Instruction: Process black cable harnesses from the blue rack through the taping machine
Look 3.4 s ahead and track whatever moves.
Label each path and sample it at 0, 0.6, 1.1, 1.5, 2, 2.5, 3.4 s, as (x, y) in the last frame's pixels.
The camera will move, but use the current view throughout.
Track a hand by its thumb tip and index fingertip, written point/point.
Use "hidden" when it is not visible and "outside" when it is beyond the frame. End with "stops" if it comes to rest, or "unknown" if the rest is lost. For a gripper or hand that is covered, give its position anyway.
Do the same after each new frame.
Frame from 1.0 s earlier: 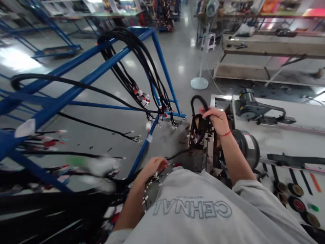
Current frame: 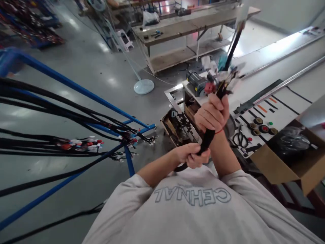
black cable harness with colored connectors: (207, 141) (216, 133) (211, 131) (211, 127) (188, 145) (204, 133) (203, 131)
left hand: (200, 143)/(202, 155) (206, 145)/(203, 152) (200, 142)/(201, 146) (200, 138)/(199, 144) (174, 147)/(170, 153) (201, 130)/(199, 137) (202, 133)/(202, 132)
right hand: (219, 93)/(204, 103) (237, 98)/(235, 98) (242, 97)/(235, 104) (240, 100)/(232, 109) (206, 129)/(202, 132) (211, 122)/(208, 123) (207, 130)/(205, 127)

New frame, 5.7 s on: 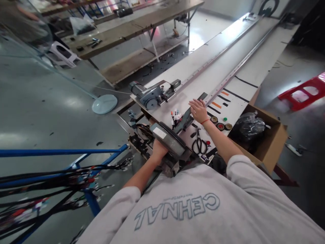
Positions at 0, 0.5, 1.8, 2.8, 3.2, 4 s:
black cable harness with colored connectors: (172, 127) (155, 159) (150, 166) (158, 157) (162, 152) (158, 154)
sliding clamp with long gray lever: (192, 113) (183, 113) stops
left hand: (169, 144)/(168, 139) (156, 169)/(157, 170) (125, 206)/(125, 211) unknown
right hand: (193, 108)/(190, 108) (219, 122)/(224, 120) (218, 127)/(226, 123) (212, 140)/(222, 145) stops

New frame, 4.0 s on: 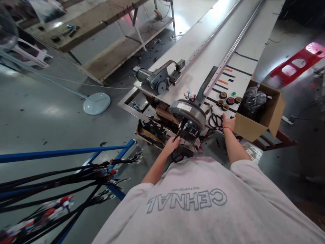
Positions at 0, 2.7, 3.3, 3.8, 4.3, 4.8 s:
black cable harness with colored connectors: (179, 131) hidden (183, 137) (173, 140) (174, 136) (179, 133)

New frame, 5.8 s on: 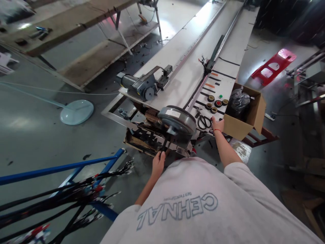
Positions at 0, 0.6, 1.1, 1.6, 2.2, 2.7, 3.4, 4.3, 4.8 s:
black cable harness with colored connectors: (167, 142) (168, 132) (174, 130) (182, 103) (165, 133) (176, 131) (173, 137) (169, 131) (166, 132)
black-handled scissors: (204, 121) (204, 121) (200, 121) (188, 156) (210, 139) (204, 124) stops
left hand: (164, 152)/(164, 158) (165, 134)/(169, 138) (178, 132)/(173, 133) (165, 124)/(160, 121) (166, 129)/(171, 135) (177, 126)/(180, 132) (169, 143)/(171, 151) (165, 134)/(168, 138) (163, 132)/(167, 134)

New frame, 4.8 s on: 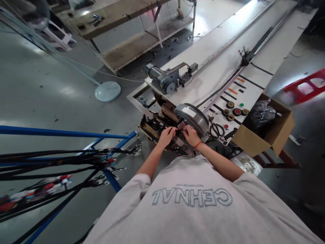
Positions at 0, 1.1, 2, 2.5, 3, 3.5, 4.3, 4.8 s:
black cable harness with colored connectors: (178, 129) (175, 140) (179, 137) (180, 135) (173, 142) (175, 140) (172, 144) (177, 138)
left hand: (176, 128)/(178, 131) (167, 153)/(166, 158) (179, 140)/(178, 144) (177, 146)/(175, 151) (168, 152)/(166, 157) (170, 154)/(166, 157) (161, 159)/(163, 159) (171, 147)/(174, 147)
right hand: (184, 131)/(184, 131) (227, 125)/(235, 130) stops

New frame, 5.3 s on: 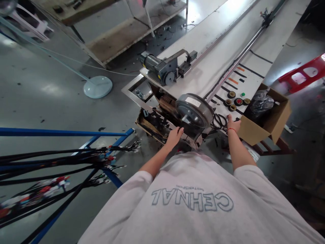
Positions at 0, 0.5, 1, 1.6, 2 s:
left hand: (183, 128)/(182, 134) (174, 141)/(174, 145) (175, 141)/(175, 146) (173, 140)/(175, 141) (179, 129)/(181, 132)

